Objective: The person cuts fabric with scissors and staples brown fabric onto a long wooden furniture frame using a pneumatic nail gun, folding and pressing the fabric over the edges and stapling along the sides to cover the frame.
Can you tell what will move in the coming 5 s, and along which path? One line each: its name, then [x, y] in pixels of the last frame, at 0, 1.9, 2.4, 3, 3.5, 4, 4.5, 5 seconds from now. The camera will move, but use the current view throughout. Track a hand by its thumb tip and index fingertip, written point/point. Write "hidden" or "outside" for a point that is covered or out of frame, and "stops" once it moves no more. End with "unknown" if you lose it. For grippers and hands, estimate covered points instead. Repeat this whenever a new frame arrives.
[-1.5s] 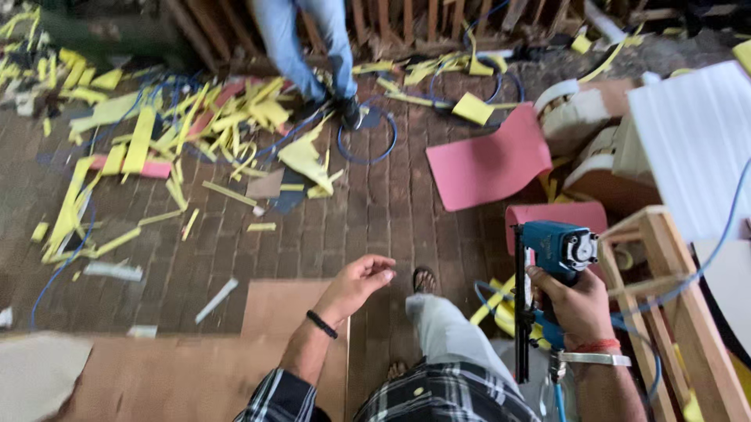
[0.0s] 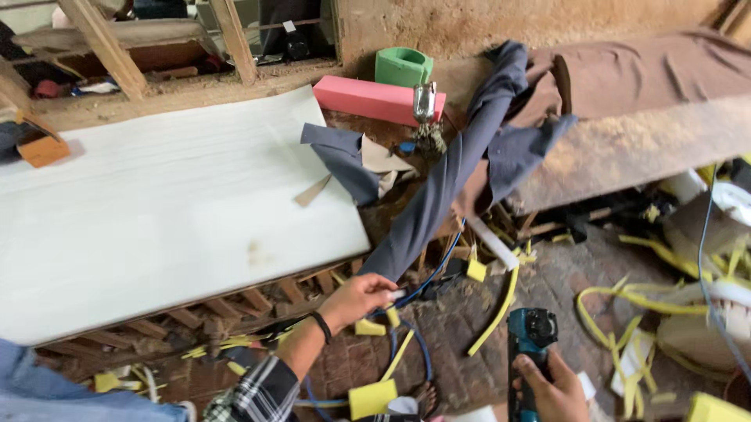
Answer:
blue pneumatic staple gun: [532, 340] [506, 213] [505, 205] [496, 190] [488, 191] [507, 195] [631, 316] outside
green foam container: [402, 67] [368, 38] [370, 114] [339, 139] stops
strips of staples: hidden hidden hidden hidden hidden [338, 101] [504, 238] [608, 403]
left hand: [391, 299]/[396, 293] [362, 69]/[366, 64] [378, 147]/[373, 142] [357, 137]/[357, 138] [356, 136]/[357, 135] [342, 111]/[335, 108] [506, 254]/[503, 253] [590, 405]/[591, 409]
right hand: [521, 361]/[523, 360] [501, 222]/[504, 219] [505, 224]/[508, 220] [492, 204]/[494, 205] [484, 205]/[486, 206] [498, 210]/[499, 210] [614, 326]/[614, 320] outside

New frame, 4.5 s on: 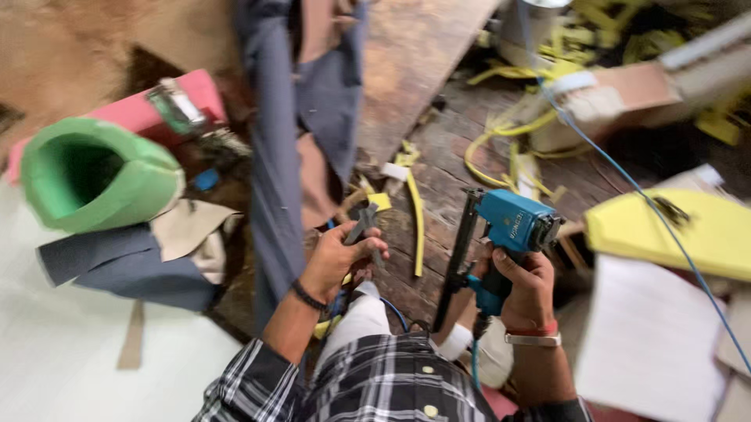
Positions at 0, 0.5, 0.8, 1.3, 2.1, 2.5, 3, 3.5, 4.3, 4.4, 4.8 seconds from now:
blue pneumatic staple gun: [507, 232] outside outside outside outside hidden hidden hidden hidden hidden hidden
strips of staples: [365, 223] [535, 354] outside outside outside outside hidden hidden outside outside hidden
left hand: [376, 242]/[373, 236] [514, 349]/[515, 345] outside outside outside outside outside outside outside outside outside
right hand: [499, 253]/[497, 243] outside outside outside outside unknown

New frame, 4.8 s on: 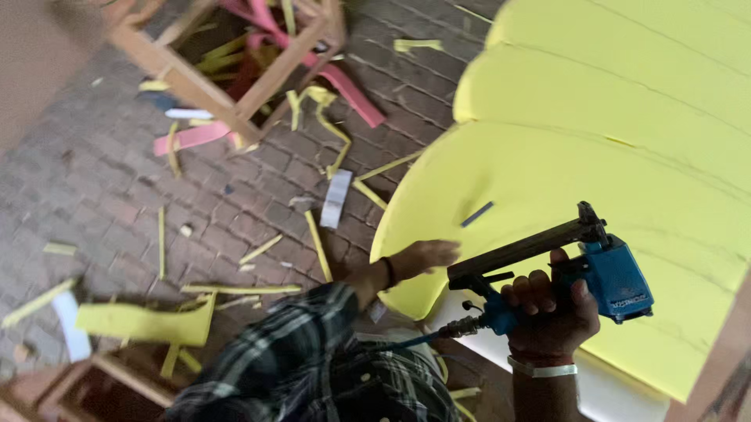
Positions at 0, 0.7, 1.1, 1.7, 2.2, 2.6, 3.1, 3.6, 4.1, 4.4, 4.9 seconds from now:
blue pneumatic staple gun: [598, 275] outside outside outside outside outside outside outside outside outside outside
left hand: [449, 264]/[459, 251] [246, 52]/[271, 61] outside outside outside outside outside outside outside outside outside
right hand: [583, 284]/[551, 255] [362, 17]/[356, 3] outside outside outside outside outside outside outside outside outside

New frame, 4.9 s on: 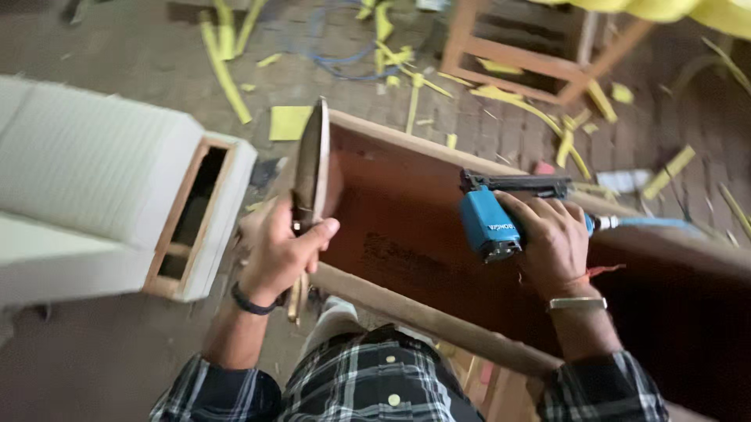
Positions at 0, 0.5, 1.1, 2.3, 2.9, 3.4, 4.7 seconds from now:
blue pneumatic staple gun: [502, 217] [333, 134] [327, 144] [333, 141] stops
large brass-handled scissors: [307, 205] [226, 209] [232, 186] [301, 174] [390, 209] [371, 237] [384, 281]
brown upholstery fabric: [268, 211] [268, 211] [268, 211] [268, 211] [281, 196] [284, 202] [297, 199]
left hand: [331, 223]/[317, 217] [258, 218]/[248, 212] [256, 199]/[252, 188] [283, 182]/[301, 172] [270, 218]/[275, 201] [273, 211]/[277, 190] [275, 197]/[282, 199]
right hand: [503, 227]/[496, 193] [354, 159]/[344, 126] [338, 172]/[334, 135] [372, 215]/[345, 231] [405, 259]/[423, 254] [386, 275]/[399, 252] [393, 330]/[419, 325]

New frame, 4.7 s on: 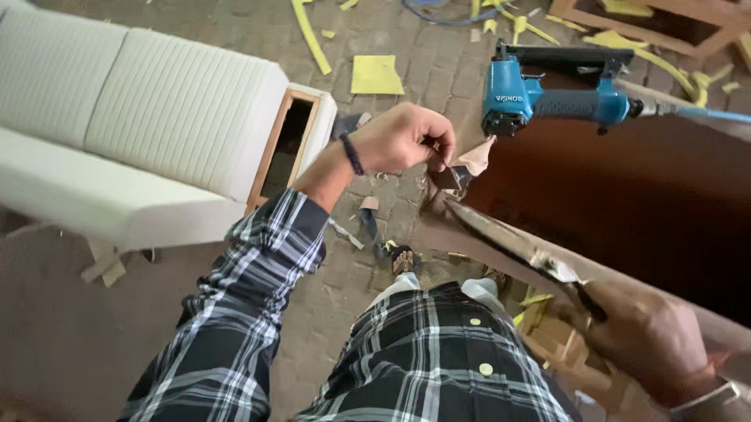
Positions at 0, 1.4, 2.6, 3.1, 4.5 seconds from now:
large brass-handled scissors: [540, 260] [541, 217] outside outside hidden
brown upholstery fabric: [469, 161] [456, 173] [456, 173] [456, 173] [413, 138]
small dark fabric scrap: [446, 178] [390, 150] hidden hidden hidden
left hand: [431, 157]/[445, 160] [395, 193]/[384, 158] [601, 256]/[608, 253] [554, 230]/[566, 221] [406, 155]/[406, 144]
right hand: [554, 317]/[585, 314] [536, 274]/[540, 282] outside outside [427, 125]/[412, 117]

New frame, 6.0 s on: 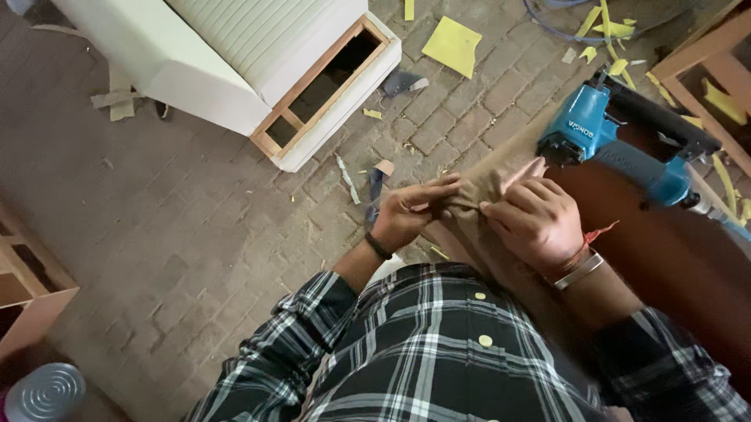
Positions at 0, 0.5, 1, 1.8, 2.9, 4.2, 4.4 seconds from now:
blue pneumatic staple gun: [604, 131] [604, 131] [599, 147] [547, 285] [552, 264] [628, 124] [620, 119]
brown upholstery fabric: [481, 190] [481, 187] [492, 199] [512, 213] [522, 203] [511, 183] [504, 179]
left hand: [443, 214]/[455, 188] [472, 198]/[472, 181] [468, 181]/[481, 175] [483, 226]/[493, 226] [505, 223]/[510, 215] [456, 206]/[463, 180] [457, 199]/[462, 175]
right hand: [488, 213]/[489, 211] [496, 203]/[500, 191] [604, 197]/[644, 129] [536, 336]/[549, 329] [534, 314]/[554, 314] [624, 176]/[635, 133] [612, 173]/[630, 132]

